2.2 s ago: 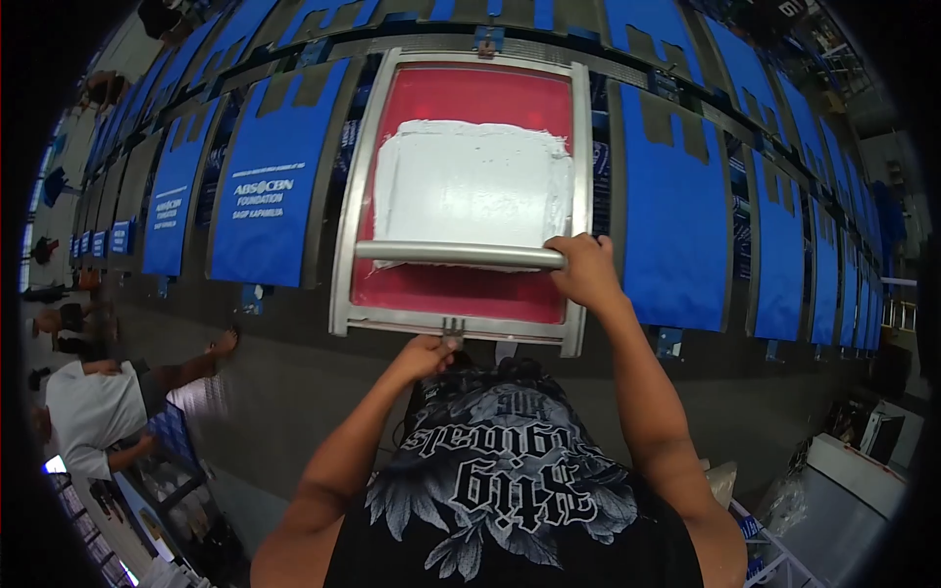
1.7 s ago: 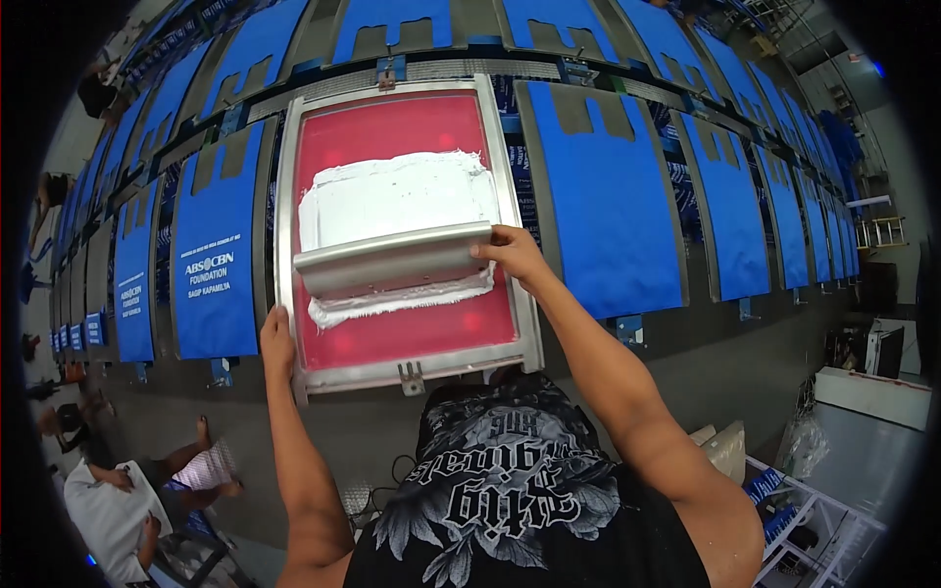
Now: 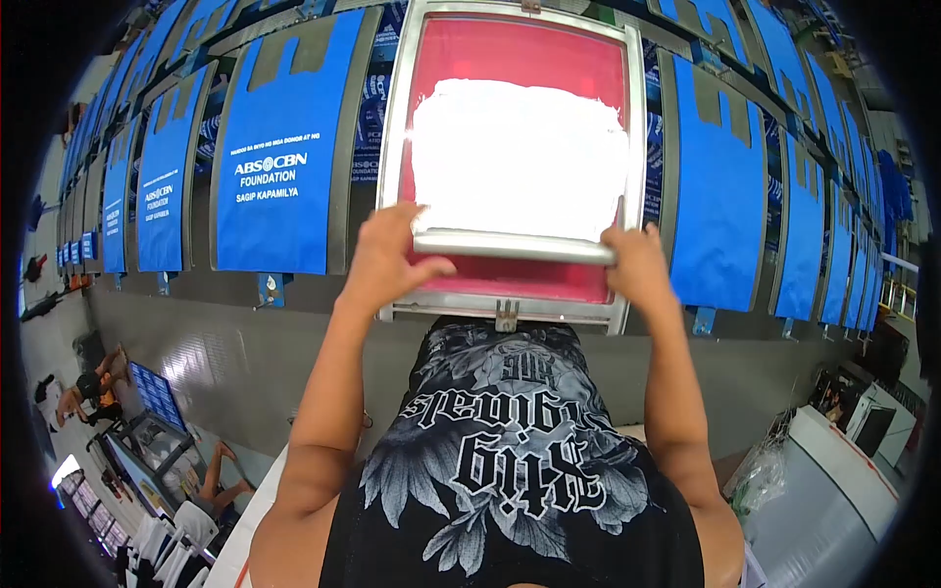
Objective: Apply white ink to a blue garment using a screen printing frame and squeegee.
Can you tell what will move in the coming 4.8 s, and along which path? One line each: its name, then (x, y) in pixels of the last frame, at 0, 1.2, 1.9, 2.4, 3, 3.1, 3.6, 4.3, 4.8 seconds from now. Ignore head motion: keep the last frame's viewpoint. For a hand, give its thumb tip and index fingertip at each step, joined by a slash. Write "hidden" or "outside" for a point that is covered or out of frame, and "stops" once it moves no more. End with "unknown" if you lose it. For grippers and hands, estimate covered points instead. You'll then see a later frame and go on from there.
metal screen printing frame with red mesh: (515, 159) (515, 159) (515, 159) (515, 159) (508, 158) (510, 159) (510, 150) (511, 161) (698, 203)
metal-handled squeegee: (512, 247) (521, 162) (517, 260) (528, 89) (500, 74) (502, 85) (492, 252) (525, 192) (721, 248)
left hand: (436, 252)/(426, 213) (446, 170)/(441, 147) (434, 271)/(444, 251) (466, 93)/(451, 63) (508, 330)/(496, 352) (510, 334)/(502, 356) (512, 323)/(495, 347) (367, 222)/(369, 215) (633, 248)/(616, 233)
right hand: (615, 263)/(606, 243) (616, 185)/(602, 162) (605, 282)/(589, 256) (619, 112)/(599, 93) (575, 85)/(555, 64) (578, 96)/(555, 74) (578, 265)/(567, 236) (609, 208)/(610, 198) (770, 271)/(768, 258)

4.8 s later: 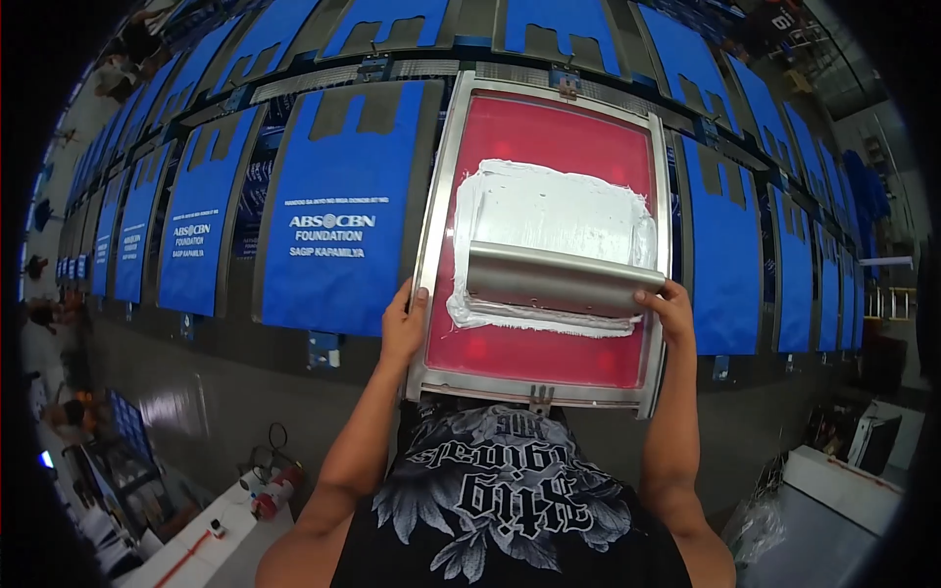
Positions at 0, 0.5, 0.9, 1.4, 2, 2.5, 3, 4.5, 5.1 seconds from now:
metal-handled squeegee: (562, 279) (576, 261) (569, 267) (570, 292) (563, 282) (565, 284) (572, 287) (587, 283) (572, 331)
left hand: (420, 289)/(415, 278) (445, 280)/(437, 274) (447, 277)/(439, 269) (530, 356)/(524, 338) (760, 571)/(763, 562) outside/(762, 585) outside (519, 275)/(523, 260) (496, 346)/(508, 320)
right hand: (637, 295)/(638, 281) (648, 271)/(646, 261) (643, 276)/(643, 263) (647, 304)/(645, 279) (641, 304)/(638, 265) (645, 298)/(643, 273) (648, 307)/(650, 288) (654, 306)/(644, 287) (644, 345)/(634, 323)

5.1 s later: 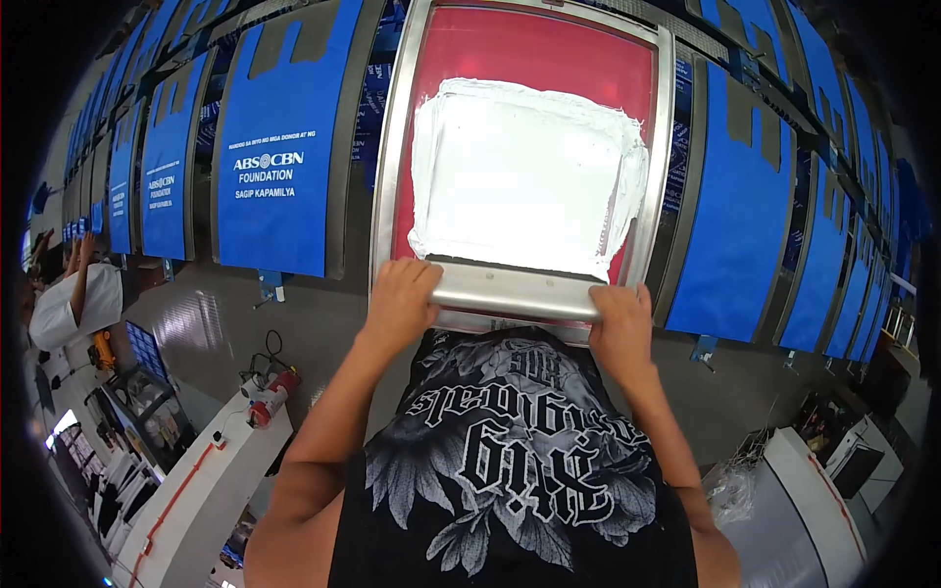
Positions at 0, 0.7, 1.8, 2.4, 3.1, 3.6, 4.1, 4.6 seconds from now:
metal screen printing frame with red mesh: (526, 162) (526, 162) (526, 162) (521, 167) (519, 158) (530, 174) (724, 226) (721, 233)
metal-handled squeegee: (515, 291) (519, 249) (535, 63) (526, 100) (522, 253) (545, 219) (740, 277) (738, 260)
left hand: (427, 299)/(437, 274) (436, 256)/(446, 233) (448, 161)/(419, 135) (511, 366)/(506, 377) (499, 343)/(486, 350) (366, 234)/(368, 218) (644, 274)/(629, 253) (654, 259)/(636, 243)
right hand: (606, 318)/(597, 292) (604, 276)/(597, 253) (653, 106)/(631, 82) (609, 130)/(588, 100) (613, 284)/(618, 255) (632, 239)/(631, 221) (785, 311)/(784, 296) (783, 286)/(781, 272)

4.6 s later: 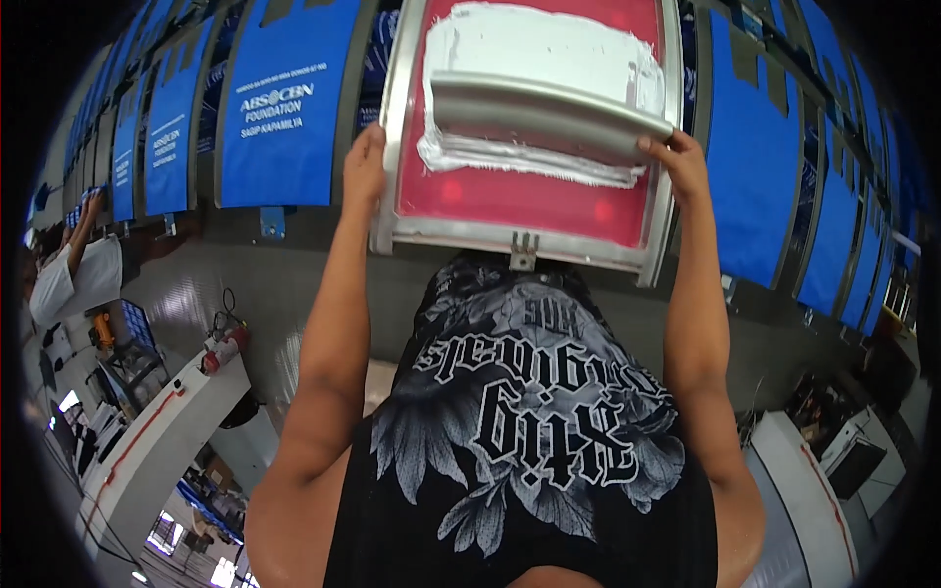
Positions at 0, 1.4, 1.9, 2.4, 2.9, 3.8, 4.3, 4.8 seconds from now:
metal screen printing frame with red mesh: (535, 100) (540, 80) stops
metal-handled squeegee: (547, 118) (537, 103) (569, 71) (543, 57) (530, 192) (548, 41) (543, 70) (550, 6)
left hand: (380, 128)/(384, 124) (452, 121)/(464, 89) (480, 52)/(496, 35) (455, 73)/(465, 46) (440, 210)/(451, 177) (469, 35)/(471, 22) (465, 71)/(470, 51) (474, 152)/(461, 147)
right hand: (643, 143)/(645, 131) (628, 145)/(617, 126) (663, 124)/(647, 103) (638, 90)/(626, 72) (624, 232)/(611, 201) (641, 73)/(626, 54) (633, 104)/(621, 83) (656, 34)/(635, 16)

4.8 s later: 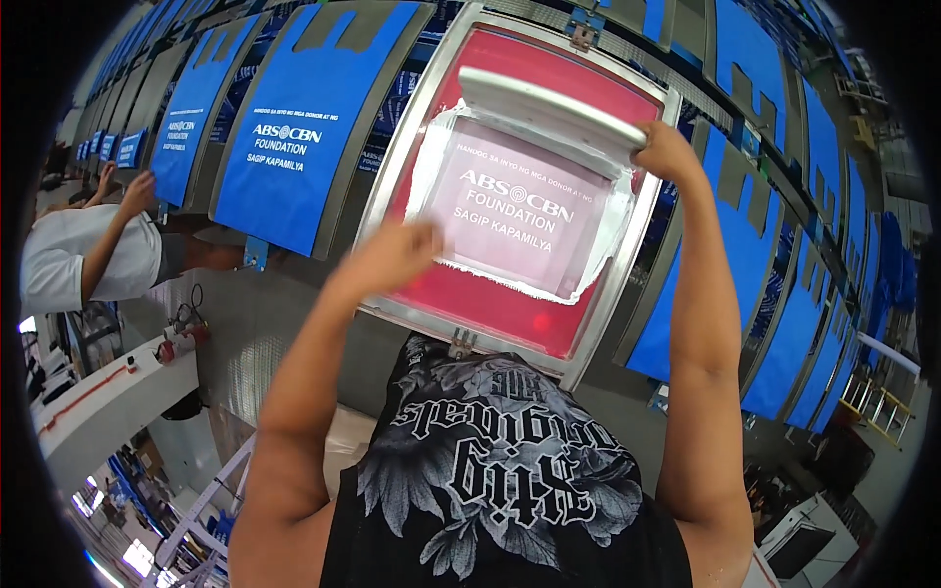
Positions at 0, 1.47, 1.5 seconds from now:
metal-handled squeegee: (551, 112) (507, 234) (509, 232)
left hand: (444, 251)/(435, 240) (366, 228)/(357, 221) (356, 208)/(345, 198)
right hand: (643, 157)/(630, 134) (579, 271)/(589, 265) (581, 265)/(591, 262)

